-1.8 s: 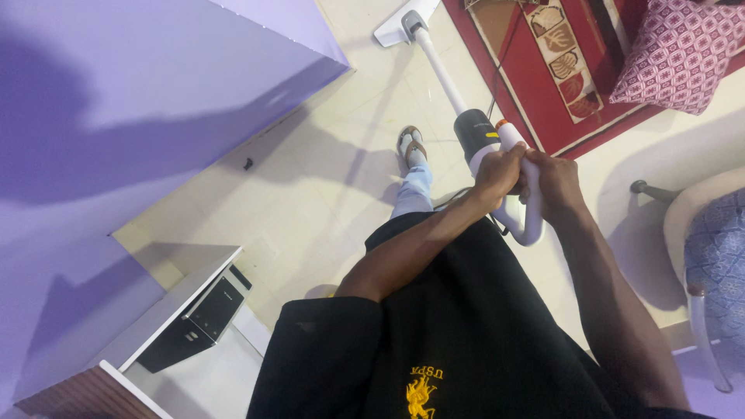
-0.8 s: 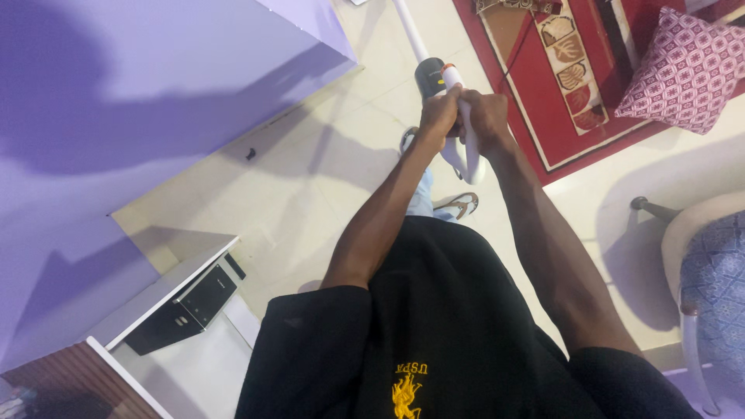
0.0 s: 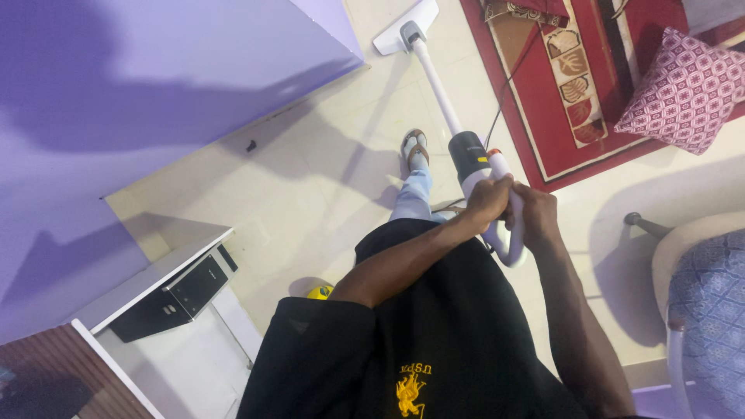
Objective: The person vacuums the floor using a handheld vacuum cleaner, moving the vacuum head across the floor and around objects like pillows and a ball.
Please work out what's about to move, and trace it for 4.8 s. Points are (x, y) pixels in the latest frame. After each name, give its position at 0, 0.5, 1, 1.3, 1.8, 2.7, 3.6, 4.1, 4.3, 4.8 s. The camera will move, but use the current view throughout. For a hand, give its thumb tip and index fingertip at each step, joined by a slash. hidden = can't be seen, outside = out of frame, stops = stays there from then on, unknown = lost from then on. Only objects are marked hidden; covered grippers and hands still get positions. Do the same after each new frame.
white stick vacuum cleaner: (468, 154) (468, 132) (456, 51) outside outside outside outside outside outside outside
left hand: (506, 175)/(512, 194) (518, 151)/(522, 172) (504, 55)/(509, 83) outside/(522, 26) outside outside outside outside outside outside
right hand: (517, 184)/(505, 196) (525, 158)/(514, 170) (512, 53)/(501, 70) outside/(517, 13) outside outside outside outside outside outside

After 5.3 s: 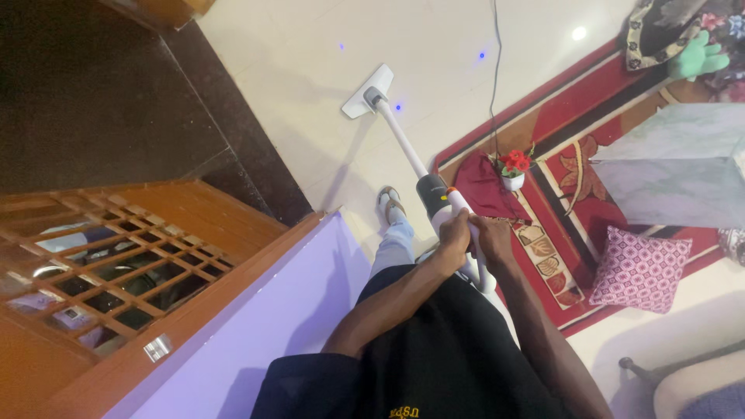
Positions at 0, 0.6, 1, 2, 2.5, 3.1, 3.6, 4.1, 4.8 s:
white stick vacuum cleaner: (434, 194) (501, 264) (504, 268) (413, 137) (396, 127) (442, 205) (470, 233) (471, 229) (459, 226)
left hand: (465, 210)/(474, 221) (531, 287)/(537, 300) (534, 290)/(537, 304) (436, 158)/(447, 176) (433, 145)/(435, 152) (481, 228)/(480, 246) (503, 264)/(501, 284) (498, 255)/(492, 271) (482, 254)/(480, 267)
right hand: (473, 215)/(468, 230) (546, 299)/(535, 312) (548, 301)/(538, 317) (446, 163)/(441, 179) (431, 146)/(426, 154) (491, 241)/(479, 245) (512, 275)/(496, 274) (503, 267)/(491, 267) (494, 263)/(477, 276)

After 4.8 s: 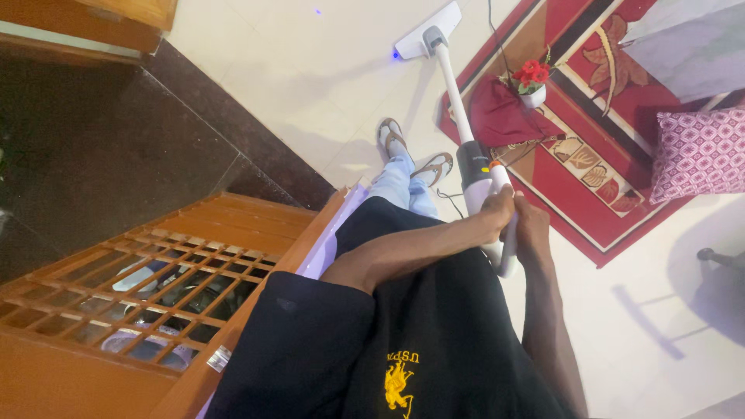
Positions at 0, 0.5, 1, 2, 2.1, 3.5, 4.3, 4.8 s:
white stick vacuum cleaner: (475, 164) (493, 192) (471, 150) (356, 1) outside outside outside outside
left hand: (507, 186)/(510, 199) (529, 217)/(536, 234) (504, 166)/(509, 179) (398, 8)/(415, 30) outside/(391, 12) outside/(451, 14) outside outside
right hand: (520, 192)/(505, 210) (543, 224)/(524, 239) (516, 176)/(502, 190) (402, 4)/(401, 30) outside/(383, 8) outside outside outside

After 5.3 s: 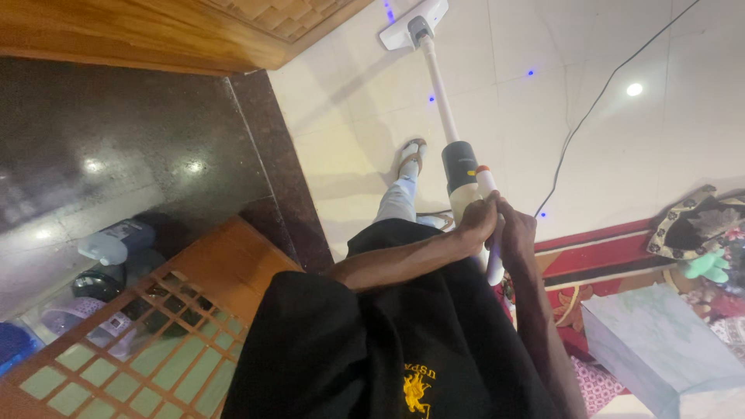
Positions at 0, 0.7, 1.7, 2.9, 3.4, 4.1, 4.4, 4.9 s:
white stick vacuum cleaner: (460, 165) (437, 150) (516, 231) (589, 140) (626, 50) (571, 183) (525, 238) (525, 225)
left hand: (495, 190)/(503, 211) (468, 168)/(475, 187) (537, 271)/(528, 276) (608, 175)/(582, 192) (624, 86)/(602, 111) (549, 216)/(526, 230) (499, 267)/(481, 281) (494, 246)/(474, 258)
right hand: (504, 199)/(490, 214) (475, 176)/(464, 191) (548, 287)/(530, 284) (618, 189)/(596, 186) (638, 94)/(606, 111) (577, 233)/(550, 233) (526, 287)/(500, 285) (520, 269)/(497, 262)

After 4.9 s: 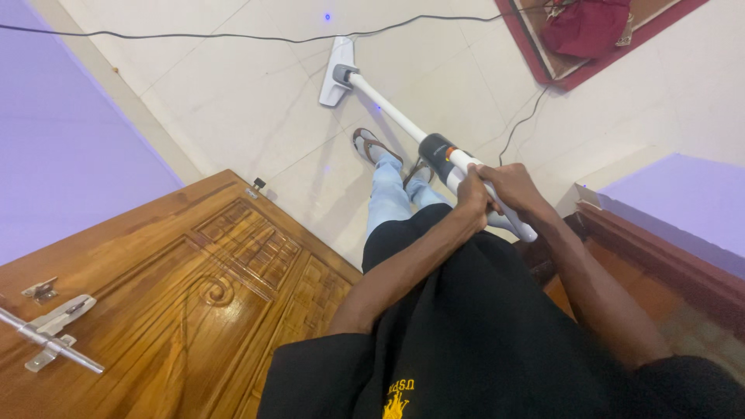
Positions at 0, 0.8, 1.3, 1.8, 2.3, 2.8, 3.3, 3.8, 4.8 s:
white stick vacuum cleaner: (439, 155) (376, 134) (463, 162) (527, 169) (518, 125) (484, 77) (443, 22) (437, 43) (446, 19)
left hand: (472, 165)/(491, 181) (406, 138)/(425, 144) (498, 171)/(514, 189) (576, 199)/(582, 226) (572, 156)/(568, 182) (558, 105)/(551, 138) (483, 53)/(486, 82) (460, 75)/(462, 98) (449, 62)/(459, 80)
right hand: (481, 167)/(481, 186) (407, 138)/(415, 160) (506, 177)/(505, 203) (590, 212)/(573, 226) (586, 163)/(568, 168) (568, 139)/(547, 156) (492, 65)/(482, 79) (472, 76)/(460, 90) (462, 52)/(452, 76)

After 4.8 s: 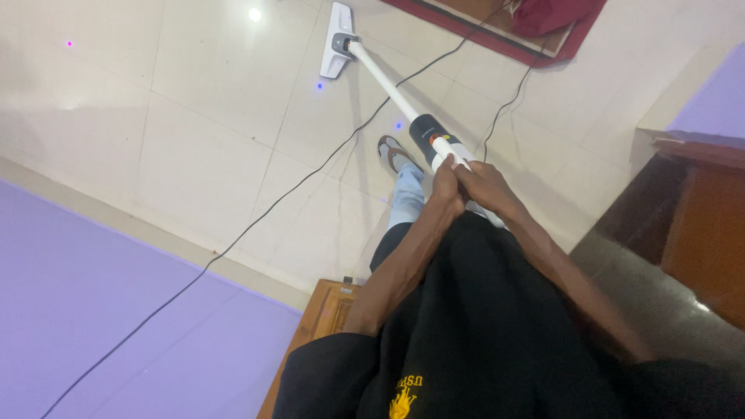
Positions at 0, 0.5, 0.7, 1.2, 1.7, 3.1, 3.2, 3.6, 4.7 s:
white stick vacuum cleaner: (428, 135) (418, 114) (424, 107) (453, 95) (462, 86) outside outside outside (439, 83)
black power cord: (332, 157) (332, 157) (332, 157) (332, 157) (473, 149) hidden hidden (706, 26) (332, 151)
left hand: (448, 157)/(464, 161) (417, 144)/(437, 146) (413, 137)/(429, 137) (416, 139)/(439, 135) (410, 143)/(437, 139) (550, 78)/(587, 64) (553, 75)/(591, 60) (541, 79)/(578, 66) (453, 114)/(472, 114)
right hand: (456, 167)/(458, 178) (491, 159)/(491, 149) (547, 145)/(538, 147) (494, 156)/(490, 161) (502, 125)/(500, 128) unknown

